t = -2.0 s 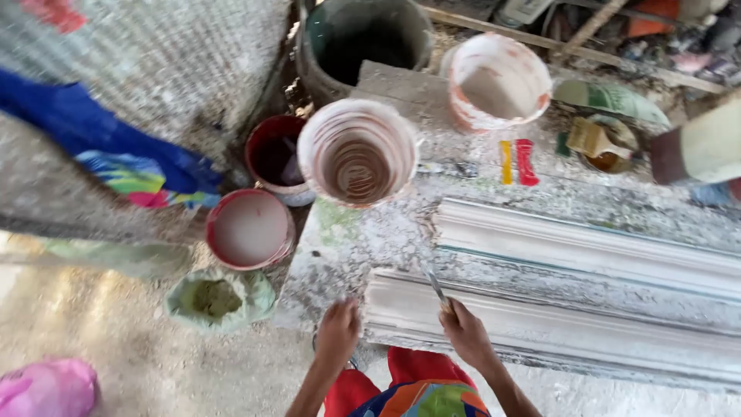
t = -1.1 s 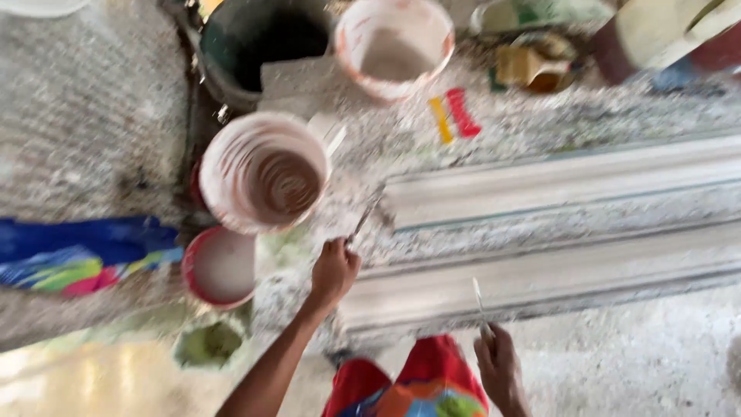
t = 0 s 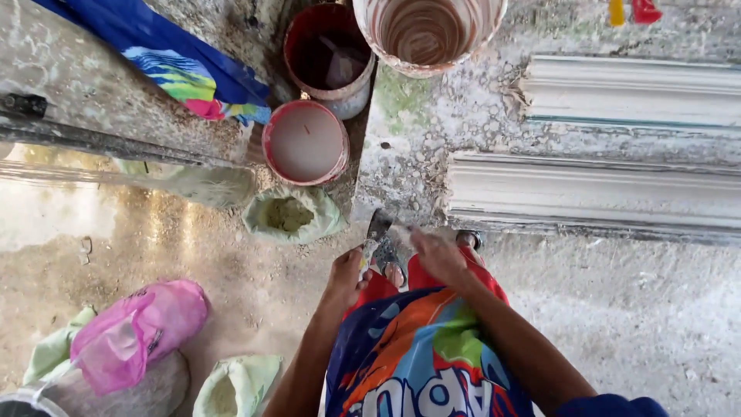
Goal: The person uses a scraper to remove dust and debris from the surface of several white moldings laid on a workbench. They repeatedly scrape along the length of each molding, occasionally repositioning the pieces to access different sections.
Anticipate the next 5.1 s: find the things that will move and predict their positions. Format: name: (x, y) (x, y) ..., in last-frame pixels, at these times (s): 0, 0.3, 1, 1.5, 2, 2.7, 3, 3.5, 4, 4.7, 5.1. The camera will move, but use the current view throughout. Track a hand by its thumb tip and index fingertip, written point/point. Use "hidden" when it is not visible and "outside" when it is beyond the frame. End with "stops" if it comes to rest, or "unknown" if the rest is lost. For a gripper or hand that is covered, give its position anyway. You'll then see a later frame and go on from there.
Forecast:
scraper with red handle: (410, 235) (410, 230) (385, 190) (382, 239) (383, 247) (368, 215) (353, 188) (499, 222) (609, 295) (584, 172) (635, 139)
scraper with plaster-coated yellowish handle: (370, 243) (368, 244) (317, 236) (355, 239) (364, 236) (293, 256) (304, 245) (438, 170) outside outside outside
left hand: (358, 251)/(365, 248) (354, 255)/(362, 251) (324, 253)/(319, 240) (365, 252)/(358, 242) (364, 256)/(358, 248) (301, 277)/(289, 269) (312, 266)/(301, 259) (432, 195)/(424, 184) (539, 4)/outside (430, 198)/(422, 185) (360, 286)/(342, 282)
right hand: (411, 250)/(407, 238) (413, 239)/(411, 225) (389, 208)/(390, 203) (390, 256)/(382, 235) (389, 265)/(384, 249) (369, 216)/(384, 245) (369, 205)/(362, 184) (512, 243)/(506, 241) (611, 313)/(623, 300) (594, 177)/(588, 180) (632, 144)/(638, 145)

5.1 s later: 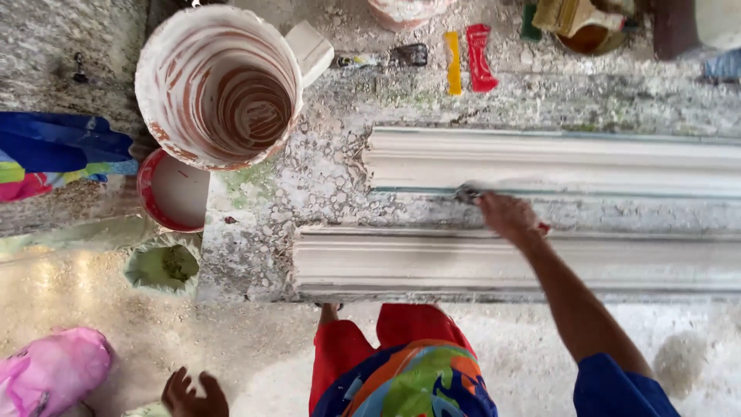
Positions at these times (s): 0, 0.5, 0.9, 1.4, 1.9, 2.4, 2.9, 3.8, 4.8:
scraper with red handle: (482, 199) (506, 201) (395, 189) (394, 190) (514, 215) (395, 210) (318, 218) (435, 216) (267, 197)
left hand: (206, 371)/(185, 368) (303, 382)/(285, 377) (299, 390)/(279, 385) (311, 402)/(293, 399) outside (327, 413)/(315, 415) outside outside outside
right hand: (477, 206)/(485, 205) (497, 200)/(504, 206) (395, 197)/(402, 203) (393, 190)/(400, 192) (512, 224)/(493, 209) (388, 219)/(377, 205) (319, 223)/(316, 214) (436, 219)/(416, 208) (269, 212)/(257, 194)

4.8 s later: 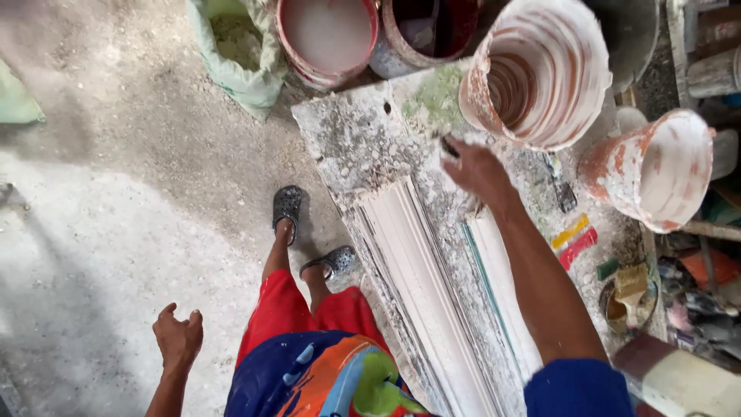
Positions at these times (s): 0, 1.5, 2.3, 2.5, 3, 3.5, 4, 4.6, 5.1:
scraper with red handle: (456, 154) (331, 95) (363, 171) (382, 251) (395, 309) (376, 272) (372, 211) (374, 289) (353, 250)
left hand: (194, 312)/(175, 307) (152, 304)/(135, 308) (158, 286)/(142, 285) (172, 302)/(153, 299) (159, 365)/(135, 357) (118, 360)/(90, 357) (103, 322)/(79, 313) (127, 370)/(109, 366) (149, 361)/(130, 356)
right hand: (446, 163)/(446, 140) (341, 98)/(338, 90) (361, 178)/(374, 159) (370, 261)/(377, 258) (395, 310)/(391, 315) (378, 277)/(370, 283) (360, 215)/(366, 197) (367, 296)/(375, 276) (349, 253)/(357, 231)

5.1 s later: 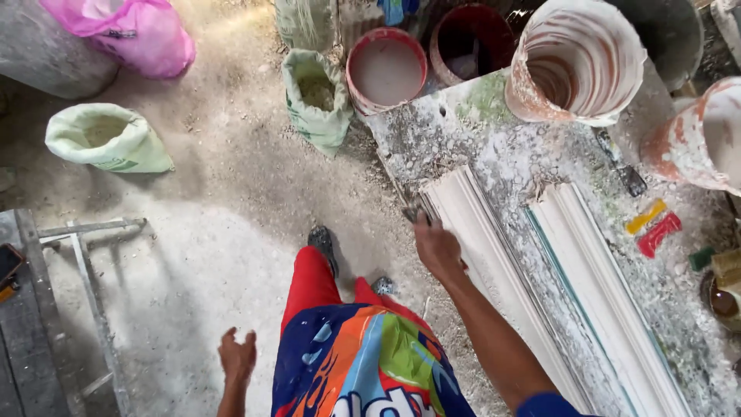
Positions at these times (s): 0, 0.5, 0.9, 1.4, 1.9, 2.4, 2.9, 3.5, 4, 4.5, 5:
scraper with red handle: (419, 222) (391, 96) (401, 108) (422, 59) (388, 82) (438, 74) (392, 106) (432, 258) (391, 190) (450, 285) (511, 392)
left hand: (249, 328)/(233, 327) (221, 233)/(209, 235) (212, 163)/(200, 166) (216, 178)/(208, 182) (226, 150)/(217, 154) (228, 164)/(219, 166) (230, 133)/(220, 133) (291, 84)/(292, 74) (450, 168)/(471, 167) (435, 192)/(462, 181) (465, 259)/(500, 244)
right hand: (416, 224)/(422, 207) (391, 101)/(398, 84) (400, 103)/(399, 104) (417, 54)/(428, 74) (384, 71)/(386, 91) (433, 78)/(437, 87) (385, 122)/(393, 110) (421, 249)/(418, 249) (372, 174)/(385, 182) (449, 294)/(446, 276) (511, 385)/(509, 382)

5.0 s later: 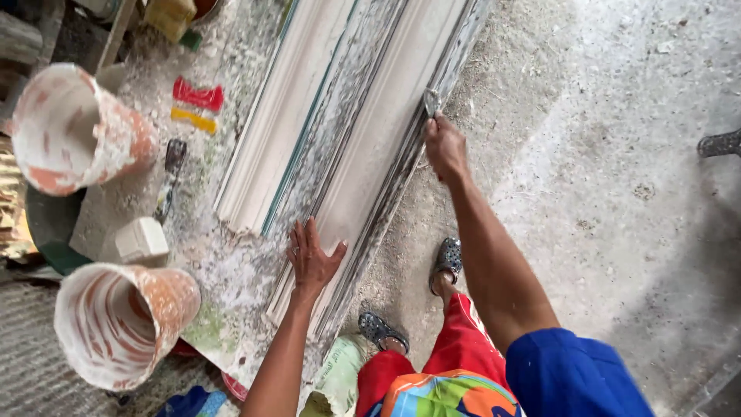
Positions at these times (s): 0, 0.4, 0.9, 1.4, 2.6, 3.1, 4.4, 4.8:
scraper with red handle: (433, 114) (455, 71) outside outside outside outside outside outside
left hand: (345, 244)/(310, 219) (359, 244)/(314, 211) (356, 247)/(314, 218) (355, 158)/(312, 126) outside outside outside outside
right hand: (426, 123)/(426, 118) (453, 70)/(451, 48) outside/(488, 2) outside outside outside outside outside

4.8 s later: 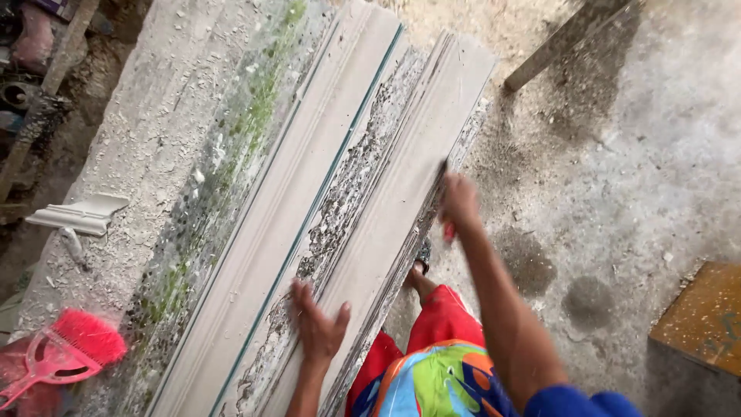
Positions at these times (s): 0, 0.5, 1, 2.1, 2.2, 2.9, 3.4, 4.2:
scraper with red handle: (446, 183) (452, 158) (498, 83) (458, 153) (466, 131) (420, 226) (475, 191) (518, 91)
left hand: (347, 307)/(306, 281) (376, 275)/(348, 244) stops
right hand: (451, 178)/(440, 193) (454, 157)/(452, 172) (495, 80)/(489, 97) (458, 152)/(462, 145) (472, 128)/(474, 127) (428, 221)/(422, 227) (468, 185)/(470, 182) (522, 70)/(509, 88)

